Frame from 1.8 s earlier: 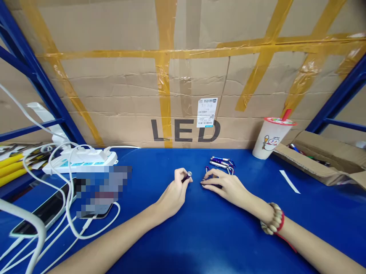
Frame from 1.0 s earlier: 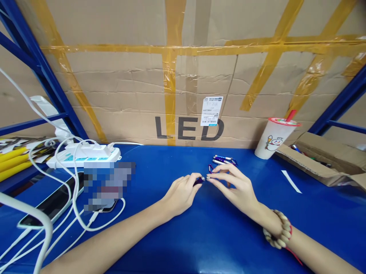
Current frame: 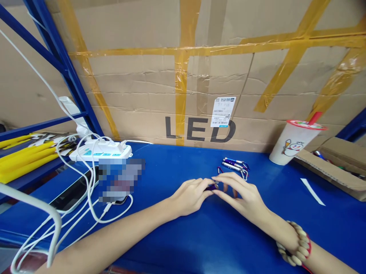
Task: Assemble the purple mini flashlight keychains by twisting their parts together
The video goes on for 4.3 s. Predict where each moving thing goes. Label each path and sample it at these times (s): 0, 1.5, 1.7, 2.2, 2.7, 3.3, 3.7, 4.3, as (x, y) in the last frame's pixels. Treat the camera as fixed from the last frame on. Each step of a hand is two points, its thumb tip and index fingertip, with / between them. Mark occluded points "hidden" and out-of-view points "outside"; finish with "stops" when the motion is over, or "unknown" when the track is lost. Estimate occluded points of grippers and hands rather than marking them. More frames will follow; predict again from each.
purple mini flashlight body: (211, 187) (219, 183) (220, 182) (219, 184) (215, 190) (210, 186) (204, 182) (206, 187)
right hand: (218, 191)/(214, 181) (222, 181)/(222, 178) (223, 181)/(222, 178) (222, 183)/(220, 179) (221, 186)/(216, 181) (218, 186)/(212, 182) (223, 179)/(217, 176) (220, 186)/(213, 183)

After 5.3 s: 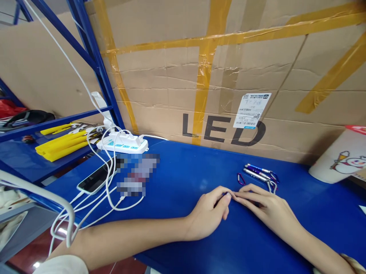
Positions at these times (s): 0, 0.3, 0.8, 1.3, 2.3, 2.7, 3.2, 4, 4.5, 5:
purple mini flashlight body: (223, 196) (224, 195) (221, 195) (226, 198) (231, 210) (229, 207) (230, 206) (231, 214) (231, 213) (229, 210)
small flashlight end cap: hidden hidden (234, 198) (243, 198) (242, 211) (239, 210) (236, 207) (237, 214) (238, 215) (237, 211)
left hand: (229, 194)/(237, 198) (229, 194)/(238, 197) (228, 193)/(236, 194) (235, 199)/(237, 202) (237, 215)/(237, 215) (233, 210)/(241, 211) (232, 208)/(235, 210) (230, 215)/(232, 216) (233, 215)/(234, 216) (233, 212)/(239, 211)
right hand: (239, 199)/(232, 197) (239, 200)/(234, 199) (239, 199)/(237, 201) (246, 195)/(243, 199) (240, 212)/(244, 214) (236, 208)/(251, 224) (237, 210)/(238, 210) (237, 211)/(238, 219) (239, 211)/(240, 218) (237, 209)/(241, 218)

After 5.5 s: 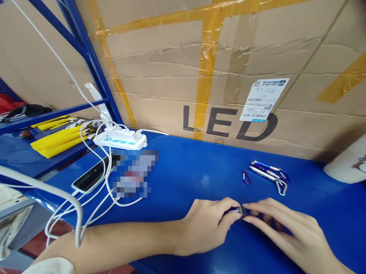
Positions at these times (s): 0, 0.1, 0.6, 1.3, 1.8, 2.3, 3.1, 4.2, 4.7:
purple mini flashlight body: (235, 210) (235, 210) (238, 213) (233, 203) (223, 185) (225, 192) (226, 201) (230, 198) (228, 198)
small flashlight end cap: (243, 211) (242, 211) (245, 214) (239, 204) hidden hidden (232, 202) (235, 199) (232, 199)
left hand: (236, 212)/(243, 214) (236, 212)/(243, 215) (239, 214)/(243, 213) (231, 204)/(237, 204) (223, 190)/(226, 185) (223, 194)/(224, 193) (226, 204)/(225, 199) (228, 200)/(232, 200) (228, 201)/(228, 201)
right hand: (250, 220)/(246, 209) (254, 219)/(246, 211) (265, 222)/(249, 214) (249, 210)/(241, 205) unknown

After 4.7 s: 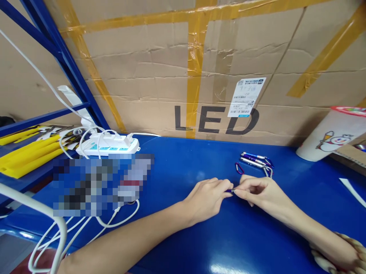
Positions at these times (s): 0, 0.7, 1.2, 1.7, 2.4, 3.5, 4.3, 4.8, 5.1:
purple mini flashlight body: (229, 190) (225, 185) (230, 187) (232, 188) (231, 188) (230, 186) (233, 199) (229, 197) (230, 198)
small flashlight end cap: (233, 190) (231, 185) (235, 187) (236, 188) (235, 188) (234, 186) (236, 194) (237, 198) (238, 201)
left hand: (229, 193)/(230, 193) (229, 188)/(230, 186) (233, 190)/(236, 185) (233, 192)/(238, 186) (231, 191)/(234, 189) (230, 188)/(232, 193) (237, 200)/(233, 199) (231, 198)/(231, 198) (233, 201)/(235, 201)
right hand: (233, 192)/(237, 198) (233, 188)/(234, 193) (234, 186)/(238, 192) (232, 190)/(237, 188) (239, 181)/(236, 174) (236, 194)/(230, 184) unknown

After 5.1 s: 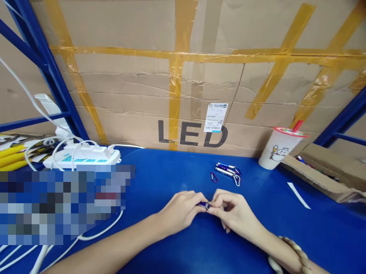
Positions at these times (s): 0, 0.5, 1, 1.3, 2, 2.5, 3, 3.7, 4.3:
purple mini flashlight body: (202, 205) (203, 207) (204, 205) (203, 197) (204, 198) (204, 202) (205, 205) (204, 199) (204, 200)
small flashlight end cap: (208, 206) (207, 207) (208, 206) (207, 196) (209, 197) (209, 201) (209, 204) (208, 199) (209, 201)
left hand: (205, 207)/(207, 207) (206, 210)/(207, 207) (206, 207)/(207, 204) (203, 199)/(207, 197) (203, 200)/(208, 201) (204, 202)/(209, 203) (205, 204)/(208, 204) (205, 200)/(211, 198) (203, 202)/(208, 203)
right hand: (205, 212)/(217, 214) (204, 211)/(214, 214) (204, 208)/(213, 213) (209, 202)/(208, 197) (213, 201)/(211, 204) (211, 202)/(215, 209) (210, 205)/(217, 211) (207, 203)/(212, 206) (212, 202)/(209, 201)

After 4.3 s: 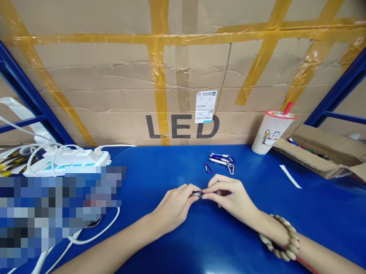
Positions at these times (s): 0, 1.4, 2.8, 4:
purple mini flashlight body: (196, 193) (196, 192) (197, 202) (197, 193)
small flashlight end cap: (201, 194) (200, 192) (202, 202) (202, 194)
left hand: (195, 195)/(201, 195) (197, 196)/(201, 191) (199, 204)/(197, 207) (197, 195)/(202, 197)
right hand: (203, 195)/(202, 194) (202, 194)/(202, 191) (204, 202)/(209, 205) (211, 193)/(204, 193)

